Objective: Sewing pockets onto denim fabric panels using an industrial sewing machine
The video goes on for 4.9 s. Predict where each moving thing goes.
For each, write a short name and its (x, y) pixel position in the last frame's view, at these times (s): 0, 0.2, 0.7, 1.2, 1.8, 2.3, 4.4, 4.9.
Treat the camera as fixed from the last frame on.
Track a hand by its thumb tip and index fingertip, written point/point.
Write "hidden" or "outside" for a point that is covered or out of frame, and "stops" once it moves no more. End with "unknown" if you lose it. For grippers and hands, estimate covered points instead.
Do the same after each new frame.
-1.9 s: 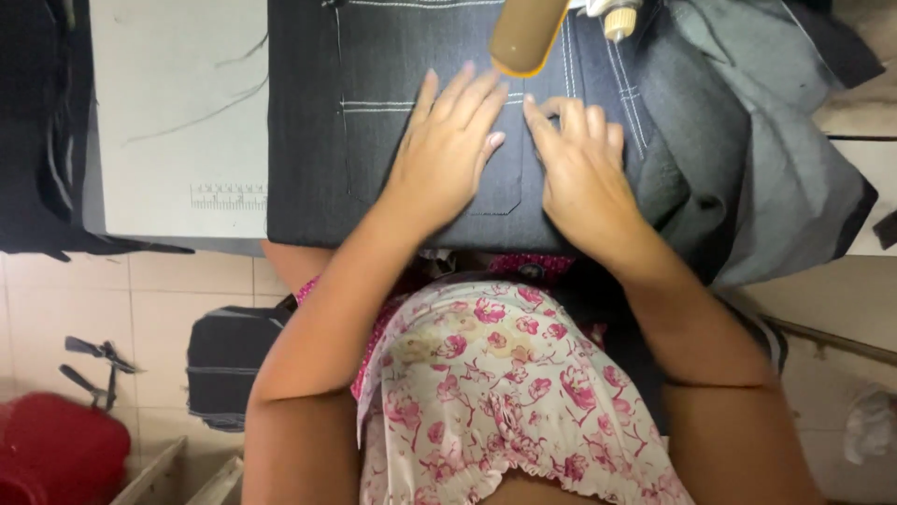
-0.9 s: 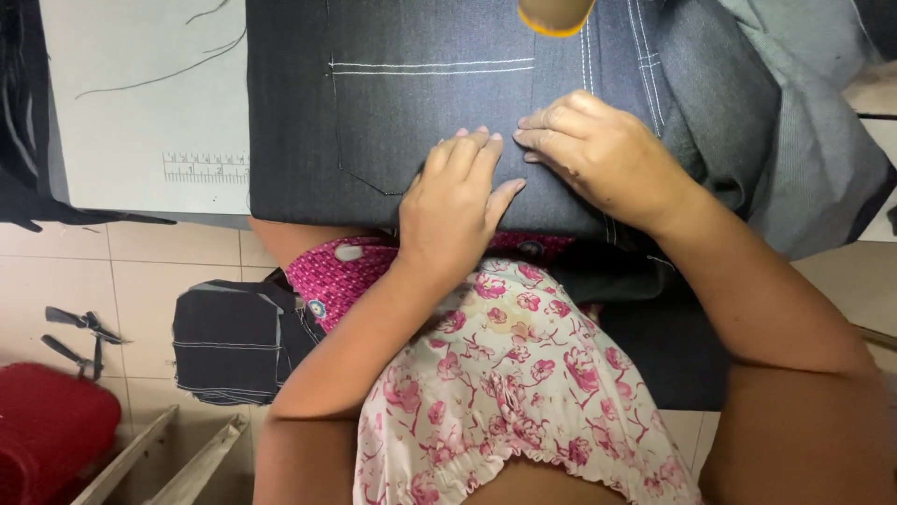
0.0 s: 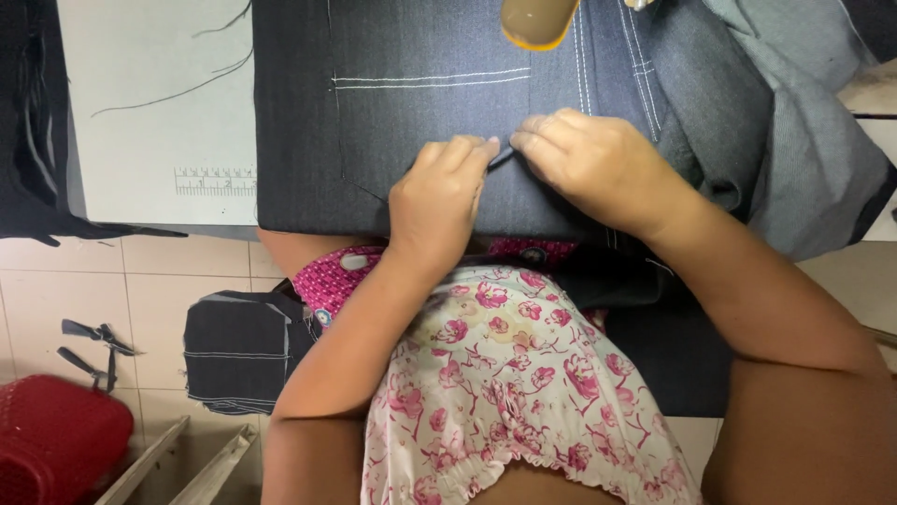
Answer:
dark denim garment panel with patch pocket: (524, 109) (524, 106) (540, 112) (550, 110) (546, 105) (546, 95) (568, 71) (535, 90)
left hand: (487, 168)/(491, 151) (499, 174)/(491, 151) (494, 171)/(516, 153) (496, 175)/(523, 157) (498, 182)/(533, 160) (499, 150)/(533, 131) (516, 34)/outside (546, 82)/(555, 54)
right hand: (526, 153)/(524, 147) (523, 172)/(515, 155) (865, 294)/(885, 256) (752, 156)/(745, 150) (656, 154)/(690, 80) (660, 114)/(691, 31) (688, 91)/(750, 27) (684, 49)/outside

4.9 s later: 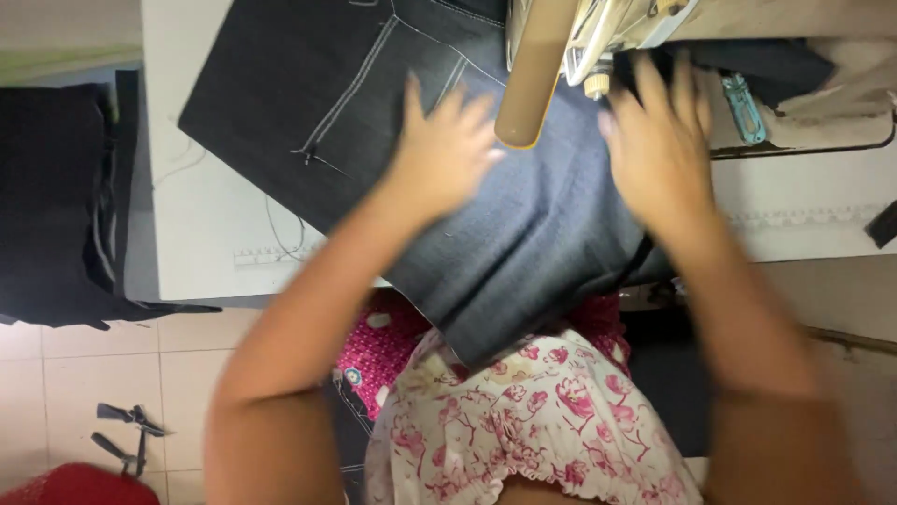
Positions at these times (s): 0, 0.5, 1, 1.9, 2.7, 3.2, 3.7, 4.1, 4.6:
dark denim garment panel with patch pocket: (498, 166) (501, 171) (499, 180) (483, 179) (471, 181) (459, 185) (455, 188) (459, 179) (462, 180)
left hand: (503, 160)/(509, 138) (494, 159)/(499, 112) (412, 64)/(409, 14) (495, 204)/(517, 164) (482, 177)/(455, 159) (459, 178)/(451, 168) (456, 166)/(459, 162) (451, 169)/(479, 147) (456, 169)/(482, 141)
right hand: (609, 123)/(619, 87) (691, 132)/(697, 123) (567, 184)/(560, 165) (522, 126)/(513, 128) (480, 139)/(467, 130) (481, 141)/(466, 138) (493, 171)/(483, 156) (673, 222)/(701, 222) (575, 169)/(529, 143)

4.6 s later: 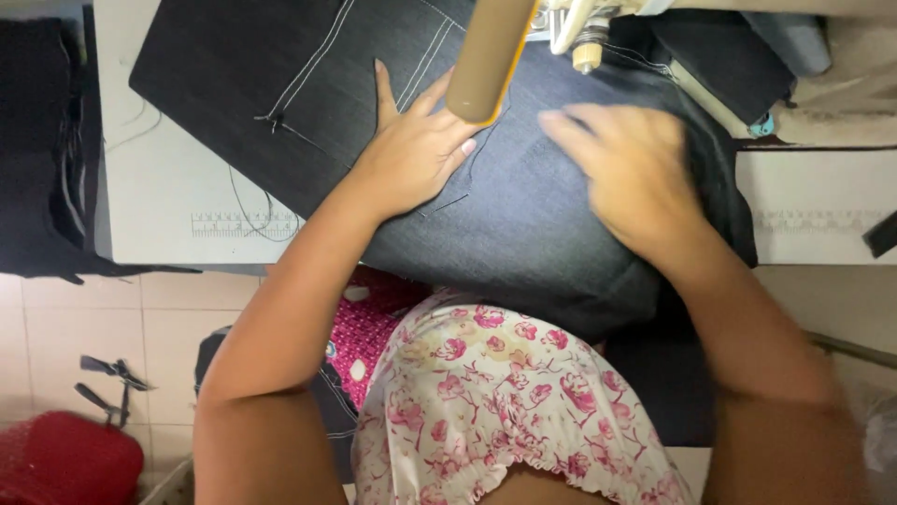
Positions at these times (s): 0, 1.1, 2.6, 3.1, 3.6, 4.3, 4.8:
dark denim garment panel with patch pocket: (476, 151) (472, 145) (482, 155) (484, 153) (497, 154) (487, 140) (502, 144)
left hand: (471, 139)/(502, 110) (468, 139)/(496, 108) (467, 114)/(502, 93) (469, 109)/(501, 91) (470, 108)/(504, 74) (474, 118)/(503, 77) (519, 159)/(520, 101)
right hand: (600, 148)/(553, 116) (670, 222)/(737, 211) unknown

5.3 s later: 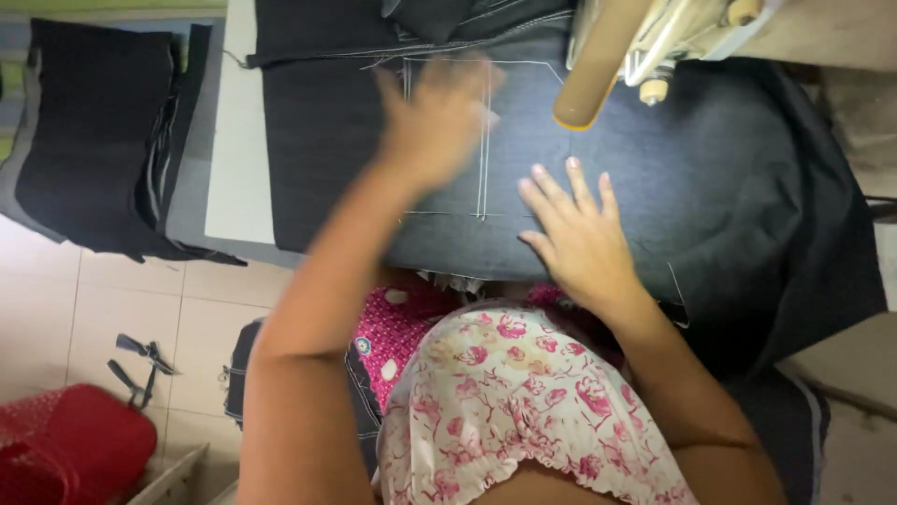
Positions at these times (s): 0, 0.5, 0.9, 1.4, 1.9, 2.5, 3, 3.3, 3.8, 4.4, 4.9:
left hand: (493, 124)/(504, 78) (404, 85)/(433, 61) (434, 103)/(433, 60) (541, 145)/(553, 104) (539, 145)/(556, 105) (541, 144)/(563, 107) (549, 160)/(567, 121) (550, 160)/(568, 124) (553, 161)/(576, 124) (556, 167)/(581, 131) (550, 180)/(579, 149)
right hand: (523, 237)/(522, 185) (532, 210)/(520, 200) (528, 208)/(525, 203) (536, 208)/(541, 201) (554, 149)/(576, 173) (561, 152)/(585, 180) (601, 161)/(567, 117) (588, 162)/(570, 131) (564, 166)/(576, 192) (590, 185)/(579, 155) (569, 194)/(583, 208)

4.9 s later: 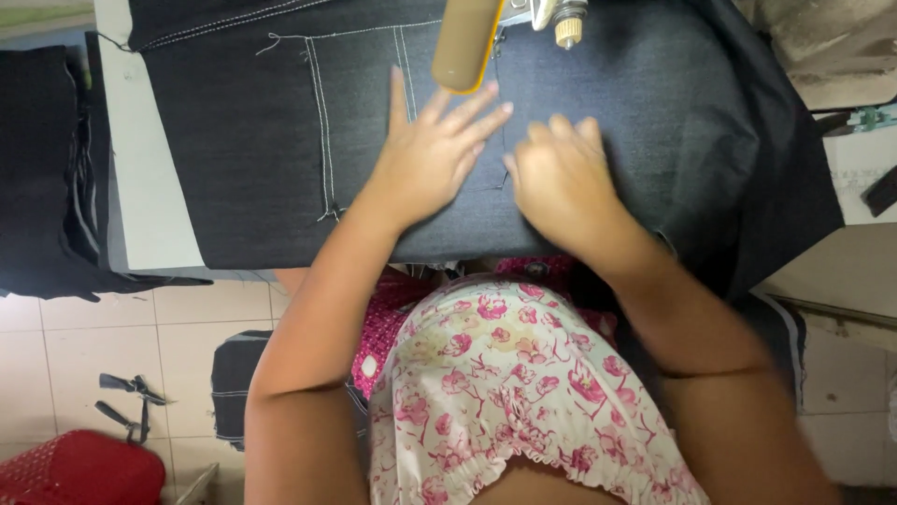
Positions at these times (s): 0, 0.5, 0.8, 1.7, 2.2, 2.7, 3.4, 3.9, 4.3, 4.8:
left hand: (484, 152)/(509, 113) (499, 190)/(495, 165) (472, 166)/(471, 163) (470, 115)/(461, 115) (462, 126)/(472, 113) (462, 131)/(467, 126) (469, 154)/(474, 143) (514, 176)/(481, 150) (496, 162)/(490, 156) (460, 196)/(476, 154)
right hand: (508, 163)/(526, 175) (481, 132)/(477, 129) (489, 132)/(474, 130) (481, 122)/(485, 111) (477, 116)/(481, 109) (480, 110)/(475, 111) (491, 126)/(489, 128) (499, 136)/(498, 139) (502, 137)/(501, 140) (529, 168)/(496, 145)

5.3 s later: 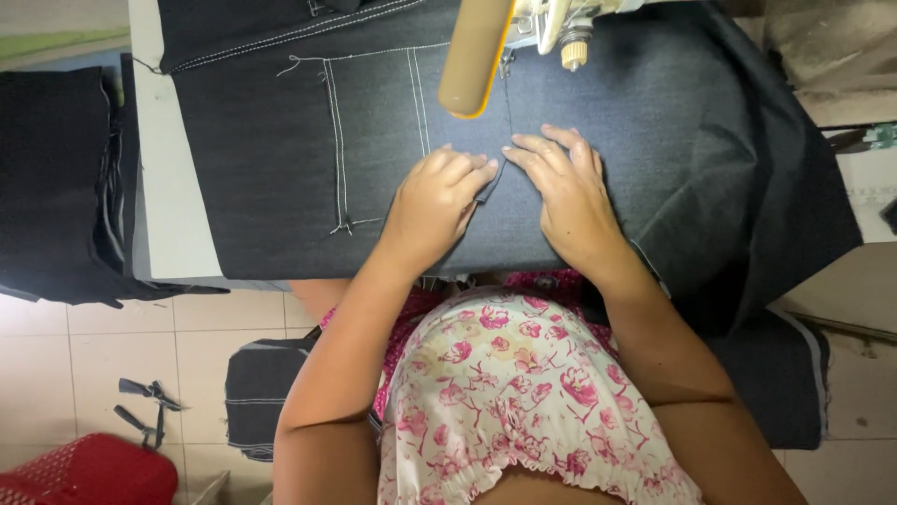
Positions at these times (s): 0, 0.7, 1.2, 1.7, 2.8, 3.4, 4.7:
left hand: (474, 200)/(493, 169) (497, 181)/(494, 167) (471, 138)/(477, 127) (488, 124)/(483, 118) (490, 144)/(486, 138) (505, 190)/(505, 160) (370, 106)/(350, 58)
right hand: (546, 170)/(506, 157) (543, 164)/(507, 149) (508, 152)/(499, 132) (490, 129)/(497, 127) (496, 134)/(497, 132) (536, 153)/(504, 147) (552, 217)/(497, 169)

